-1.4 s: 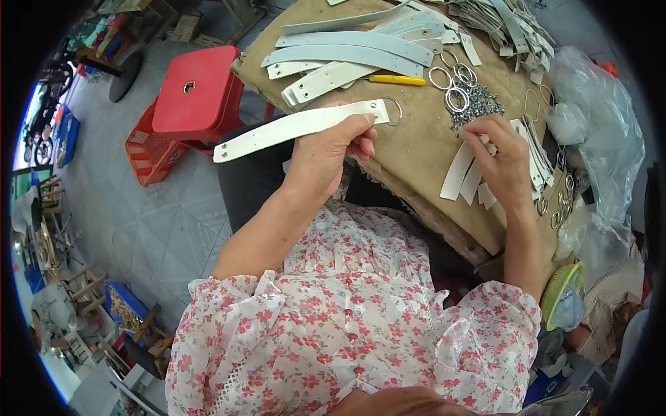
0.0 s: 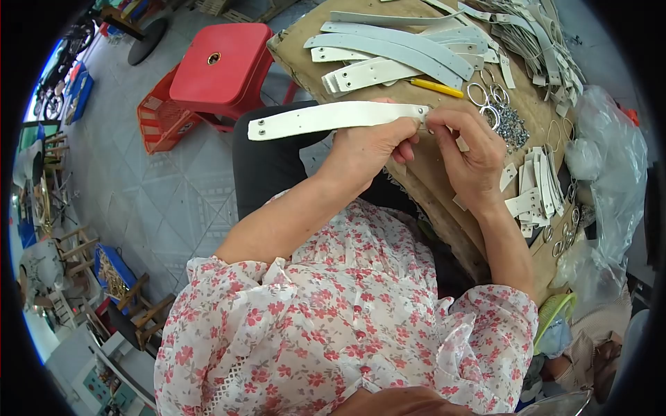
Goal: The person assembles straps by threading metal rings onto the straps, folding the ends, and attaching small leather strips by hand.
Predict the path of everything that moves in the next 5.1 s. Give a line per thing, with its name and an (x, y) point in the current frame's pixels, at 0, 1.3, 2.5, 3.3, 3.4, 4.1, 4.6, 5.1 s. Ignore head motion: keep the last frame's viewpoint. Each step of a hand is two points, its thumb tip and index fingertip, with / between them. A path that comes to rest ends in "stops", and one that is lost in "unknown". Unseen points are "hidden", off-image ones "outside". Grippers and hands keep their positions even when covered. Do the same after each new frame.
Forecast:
white leather strap: (338, 114) (337, 107) (334, 113) (342, 110) (344, 115) (340, 124) (356, 93) (399, 115)
silver metal ring: (433, 123) (427, 118) hidden hidden hidden (439, 140) (417, 161) (392, 185)
left hand: (415, 121)/(414, 126) (412, 111)/(411, 116) (411, 111)/(412, 118) (421, 129)/(425, 130) (419, 128)/(422, 133) (422, 134)/(423, 134) (336, 82)/(350, 68) (417, 93)/(417, 91)
right hand: (437, 126)/(433, 118) (435, 121)/(432, 113) (421, 139)/(418, 124) (432, 119)/(427, 112) (433, 119)/(427, 115) (430, 122)/(425, 120) (428, 128)/(421, 130) (482, 101)/(483, 96)

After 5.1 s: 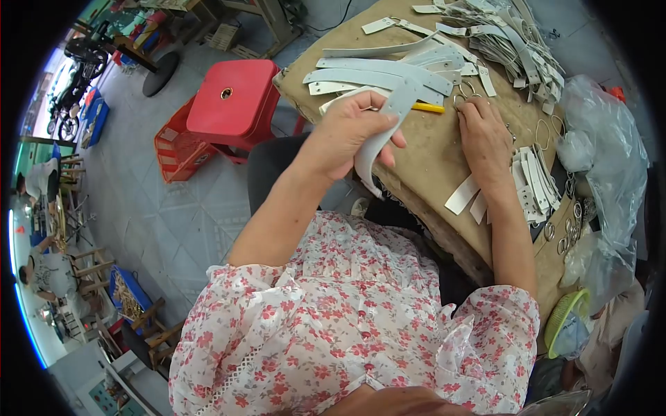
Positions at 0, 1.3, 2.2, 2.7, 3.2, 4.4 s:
white leather strap: (381, 135) (385, 154) (389, 169) (387, 171) (382, 166) (390, 90)
silver metal ring: (381, 196) (369, 211) (376, 211) (375, 207) (373, 205) (350, 45)
silver metal ring: (461, 103) (421, 118) (415, 126) (414, 124) (409, 123) (420, 149)
left hand: (394, 114)/(396, 113) (401, 139)/(413, 126) (409, 137)/(415, 148) (405, 139)/(416, 149) (397, 129)/(406, 146) (393, 129)/(395, 120)
right hand: (462, 114)/(463, 109) (426, 137)/(423, 124) (428, 140)/(423, 133) (423, 148)/(414, 138) (422, 148)/(411, 131) (424, 140)/(418, 134)

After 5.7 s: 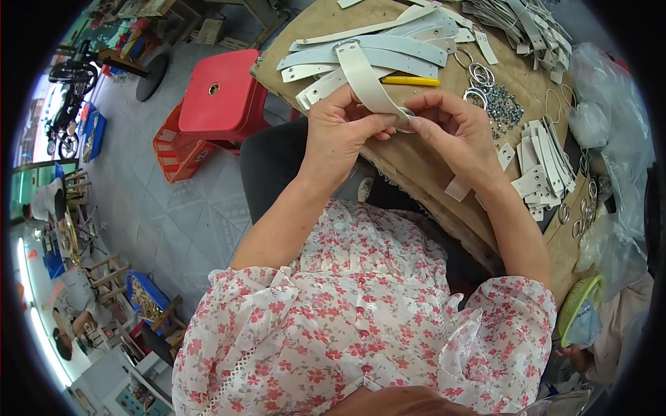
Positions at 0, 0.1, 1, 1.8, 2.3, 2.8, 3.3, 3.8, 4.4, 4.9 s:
white leather strap: (364, 83) (362, 82) (358, 87) (358, 88) (350, 106) (351, 104) (351, 100) (359, 98) stops
silver metal ring: (347, 45) (345, 45) (340, 47) (332, 51) (321, 72) (323, 71) (319, 73) (315, 76) (314, 75) hidden
left hand: (394, 117)/(392, 95) (391, 118)/(389, 95) (394, 120)/(394, 96) (394, 117)/(393, 101) (392, 122)/(389, 108) (393, 119)/(388, 103) (395, 116)/(391, 105) (402, 116)/(401, 107) (399, 113)/(405, 106) (403, 111)/(406, 102)

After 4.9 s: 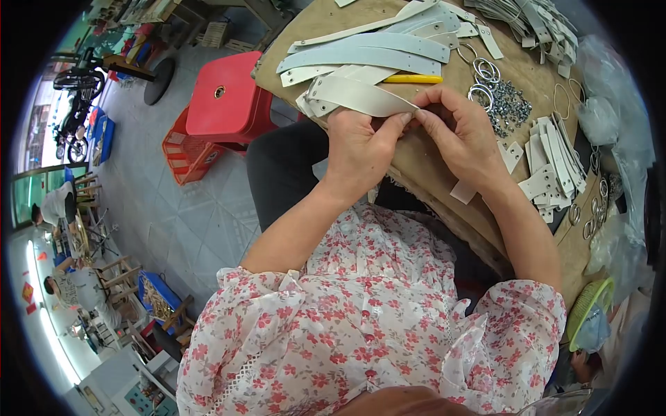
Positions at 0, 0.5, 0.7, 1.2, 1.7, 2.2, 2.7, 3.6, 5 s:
white leather strap: (362, 97) (355, 104) (352, 109) (355, 101) (359, 102) (362, 90) (360, 83) (359, 85) (364, 77)
right hand: (421, 115)/(415, 105) (421, 118)/(417, 104) (420, 120)/(416, 104) (422, 117)/(417, 104) (424, 115)/(416, 106) (421, 111)/(419, 101) (418, 110)/(419, 101) (413, 107)/(417, 103) (477, 118)/(478, 112)

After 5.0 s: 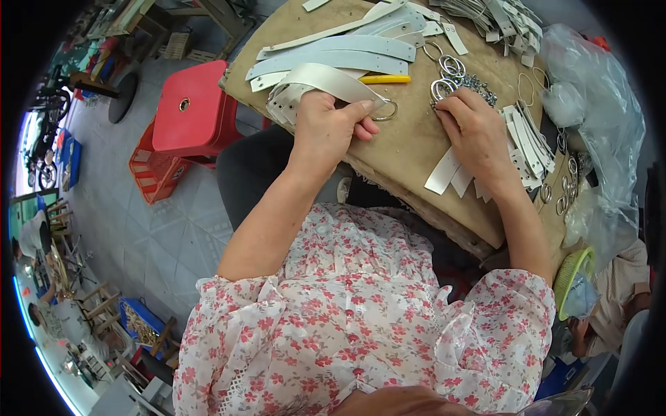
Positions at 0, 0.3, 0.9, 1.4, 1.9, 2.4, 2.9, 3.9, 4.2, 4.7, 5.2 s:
white leather strap: (331, 79) (329, 79) (327, 76) (319, 74) (316, 73) (315, 69) (313, 68) (318, 67) (316, 68) (314, 68) (311, 71)
left hand: (370, 102)/(374, 108) (370, 103)/(374, 108) (369, 102)/(373, 102) (365, 102)/(369, 95) (362, 97)/(370, 97) (366, 93)/(372, 94) (365, 92)/(371, 93) (364, 96)/(371, 96) (364, 97)/(371, 96) (364, 97)/(369, 99) (360, 94)/(368, 92)
right hand: (443, 111)/(444, 105) (446, 112)/(449, 107) (399, 100)/(395, 93) (384, 97)/(376, 93) (383, 95)/(374, 87) (383, 94)/(376, 85) (382, 94)/(372, 87) (386, 93)/(384, 81) (384, 93)/(380, 84) (384, 100)/(372, 93) (385, 109)/(368, 100)

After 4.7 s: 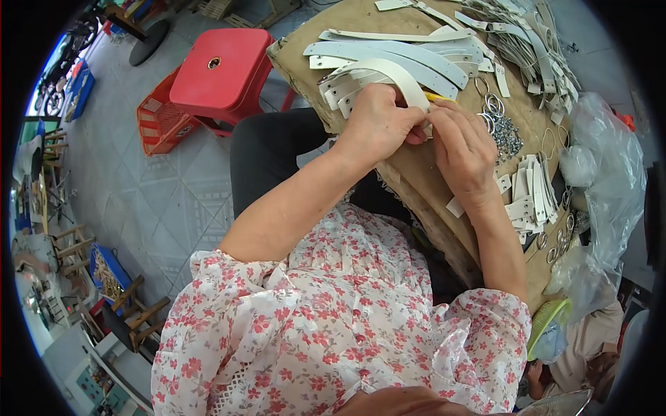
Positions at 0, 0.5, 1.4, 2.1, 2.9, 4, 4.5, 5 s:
white leather strap: (385, 69) (382, 71) (391, 78) (396, 83) (399, 79) stops
silver metal ring: (429, 129) (433, 131) (440, 135) stops
left hand: (421, 112)/(423, 114) (420, 108)/(426, 108) (426, 115)/(432, 114) (426, 121)/(431, 113) stops
right hand: (440, 121)/(434, 112) (438, 129)/(428, 116) (438, 115)/(435, 109) (437, 124)/(433, 111) (437, 123)/(433, 107) (487, 150)/(488, 147) (485, 153)/(483, 144) (490, 152)/(490, 146)

